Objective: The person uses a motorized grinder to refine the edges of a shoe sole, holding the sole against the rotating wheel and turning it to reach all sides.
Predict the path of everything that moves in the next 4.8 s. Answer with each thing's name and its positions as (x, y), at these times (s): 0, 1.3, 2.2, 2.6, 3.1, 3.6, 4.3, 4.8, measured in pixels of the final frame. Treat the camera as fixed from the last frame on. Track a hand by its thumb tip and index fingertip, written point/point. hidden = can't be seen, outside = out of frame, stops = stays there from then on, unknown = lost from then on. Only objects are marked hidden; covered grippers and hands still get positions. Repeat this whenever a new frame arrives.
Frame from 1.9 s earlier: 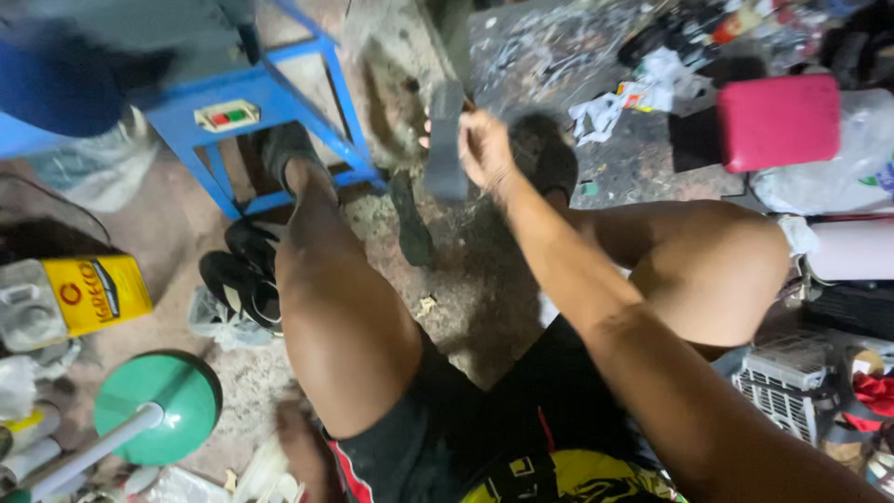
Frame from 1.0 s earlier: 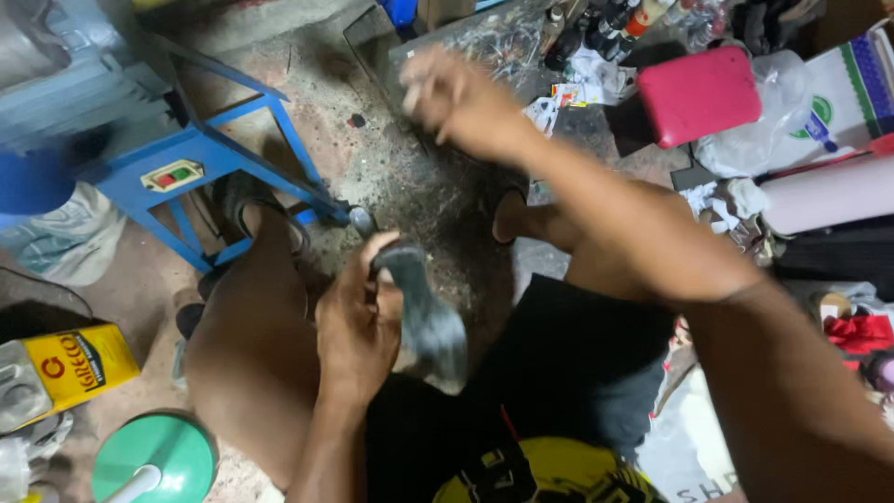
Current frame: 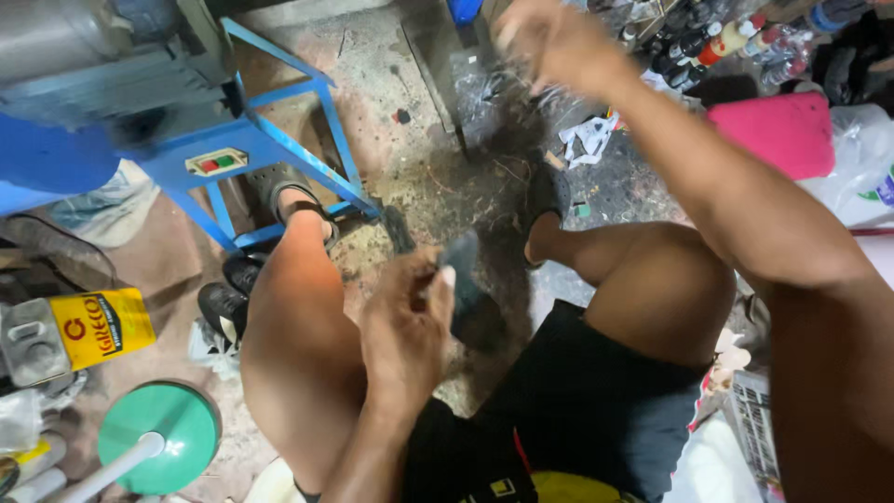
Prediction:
black rubber shoe sole: (462, 279) (528, 242) (526, 331) (524, 318) (515, 296) (509, 187) (510, 164) (504, 174)
green and white pedestal fan: (151, 443) (151, 443) (151, 443) (151, 443) (151, 443) (151, 443) (164, 452) (172, 431)
left hand: (446, 276)/(437, 260) (470, 263)/(457, 245) (494, 269)/(472, 223) (462, 247)/(450, 243) (343, 259)/(304, 223) (129, 479)/(106, 479) (46, 497)/outside outside

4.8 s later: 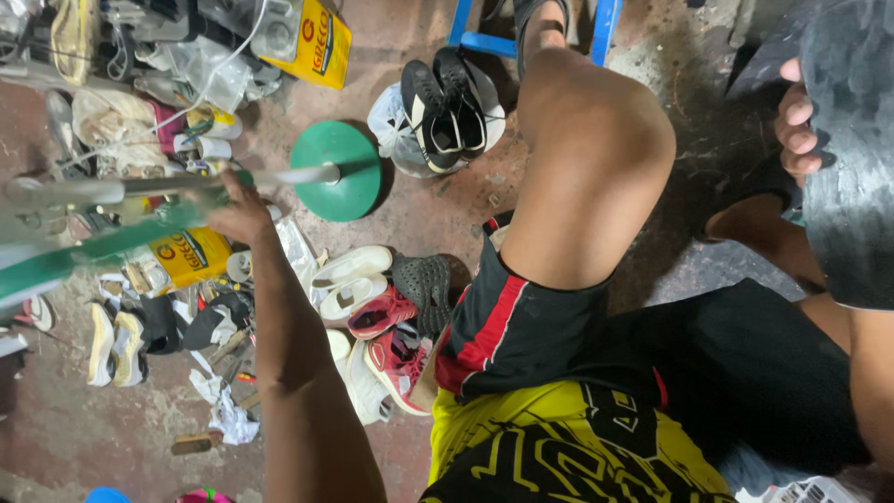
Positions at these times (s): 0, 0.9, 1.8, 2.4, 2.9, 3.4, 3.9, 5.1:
black rubber shoe sole: (852, 161) (829, 215) (842, 212) outside (847, 178) (861, 166) (883, 124) outside
green and white pedestal fan: (327, 173) (347, 171) (336, 176) stops
left hand: (224, 169)/(189, 176) (268, 153)/(215, 151) (471, 83)/(467, 79) outside (737, 36)/(754, 24) outside outside outside
right hand: (856, 78)/(789, 78) outside/(770, 120) outside/(787, 129) outside outside/(811, 122) outside/(829, 107) outside/(861, 70) outside

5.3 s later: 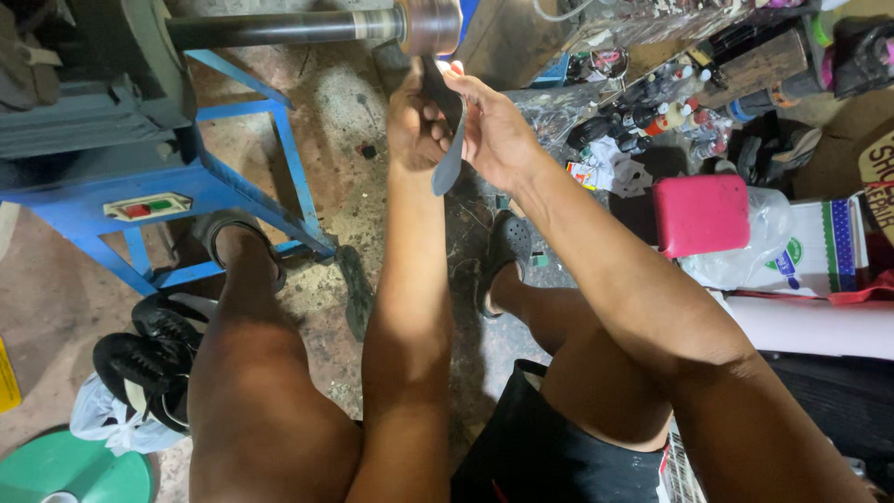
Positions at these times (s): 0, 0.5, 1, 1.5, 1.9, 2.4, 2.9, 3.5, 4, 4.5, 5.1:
black rubber shoe sole: (450, 120) (449, 113) (450, 112) (448, 117) (455, 145) (452, 144) (433, 110) (443, 115) (447, 126) (462, 150) (453, 138)
left hand: (410, 61)/(445, 78) (408, 55)/(446, 71) (407, 51)/(445, 70) (408, 61)/(449, 74) (413, 86)/(454, 106) (411, 79)/(454, 96) (399, 50)/(429, 64) (407, 45)/(443, 65) (411, 58)/(447, 76) (421, 83)/(439, 85) (416, 75)/(459, 91)
right hand: (454, 77)/(441, 87) (450, 70)/(435, 83) (451, 67)/(433, 86) (450, 79)/(433, 97) (462, 102)/(433, 128) (452, 110)/(435, 123) (440, 61)/(432, 79) (444, 73)/(433, 80) (449, 90)/(438, 97) (467, 84)/(436, 126) (455, 105)/(434, 114)

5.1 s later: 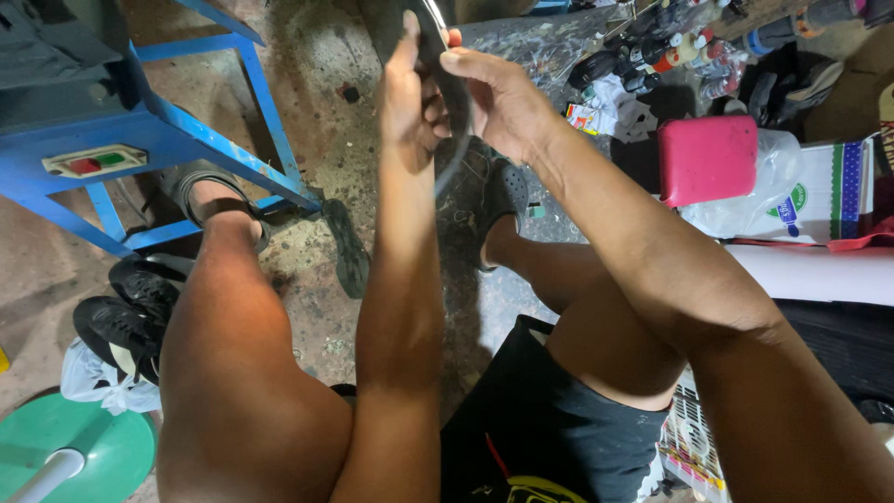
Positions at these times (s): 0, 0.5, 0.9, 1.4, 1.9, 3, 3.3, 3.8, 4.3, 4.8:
black rubber shoe sole: (450, 95) (430, 67) (430, 72) (441, 86) (449, 98) (435, 91) (422, 73) (433, 82) (439, 92) (452, 119)
left hand: (405, 18)/(455, 38) outside/(415, 3) outside/(408, 15) outside/(416, 36) (403, 10)/(427, 49) (404, 9)/(443, 28) outside/(410, 26) outside/(419, 30) (397, 4)/(420, 58) (403, 41)/(427, 50)
right hand: (451, 55)/(427, 66) (427, 1)/(422, 17) (426, 8)/(420, 24) (435, 28)/(428, 36) (445, 45)/(432, 51) (434, 24)/(421, 50) outside/(413, 34) (429, 8)/(424, 36) (434, 24)/(427, 45) (470, 36)/(438, 93)

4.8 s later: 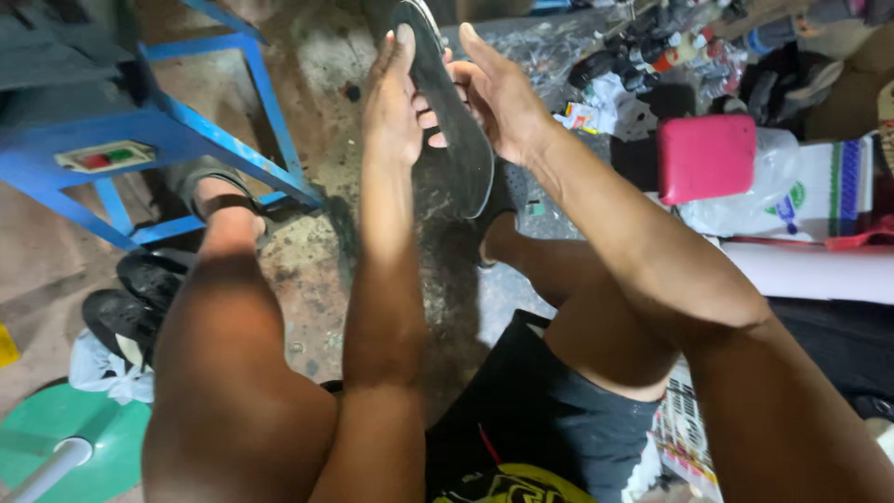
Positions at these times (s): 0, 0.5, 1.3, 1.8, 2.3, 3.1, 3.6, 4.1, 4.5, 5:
black rubber shoe sole: (450, 109) (452, 112) (450, 90) (419, 72) (415, 66) (432, 69) (440, 77) (412, 76) (414, 79) (426, 86)
left hand: (400, 30)/(425, 39) (417, 31)/(433, 36) (405, 9)/(448, 26) outside/(412, 13) outside/(406, 11) outside/(426, 13) outside/(433, 19) outside/(425, 14) outside/(423, 19) (390, 3)/(422, 26)
right hand: (467, 23)/(435, 82) (459, 32)/(455, 83) (443, 37)/(433, 59) (430, 4)/(422, 27) outside/(422, 18) (442, 3)/(432, 21) (435, 8)/(436, 23) (432, 16)/(427, 37) (436, 8)/(429, 34) (440, 18)/(438, 37)

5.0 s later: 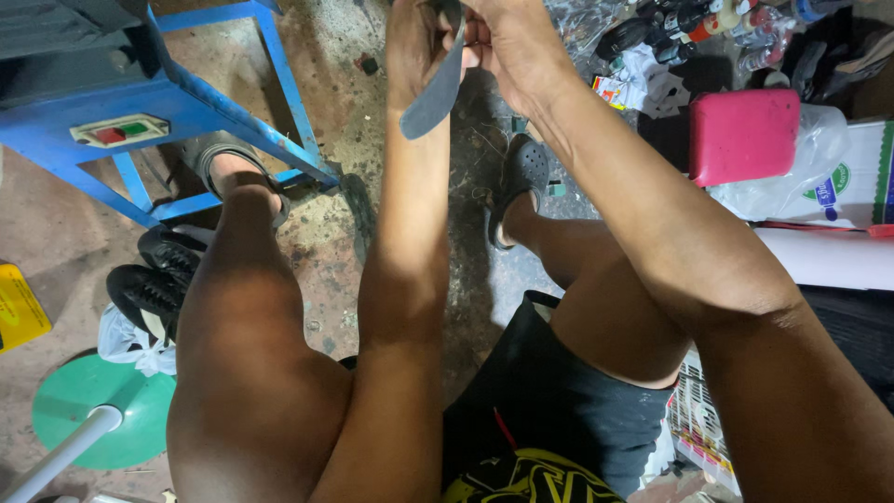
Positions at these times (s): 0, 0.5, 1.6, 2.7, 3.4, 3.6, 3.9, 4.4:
black rubber shoe sole: (450, 63) (460, 79) (487, 98) (482, 81) (437, 40) (432, 28) (435, 18) (440, 16)
left hand: outside outside/(464, 1) (470, 9)/(473, 33) outside/(477, 8) outside outside outside outside
right hand: outside/(465, 10) (466, 6)/(462, 20) (518, 12)/(493, 63) (481, 39)/(469, 51) outside outside outside outside

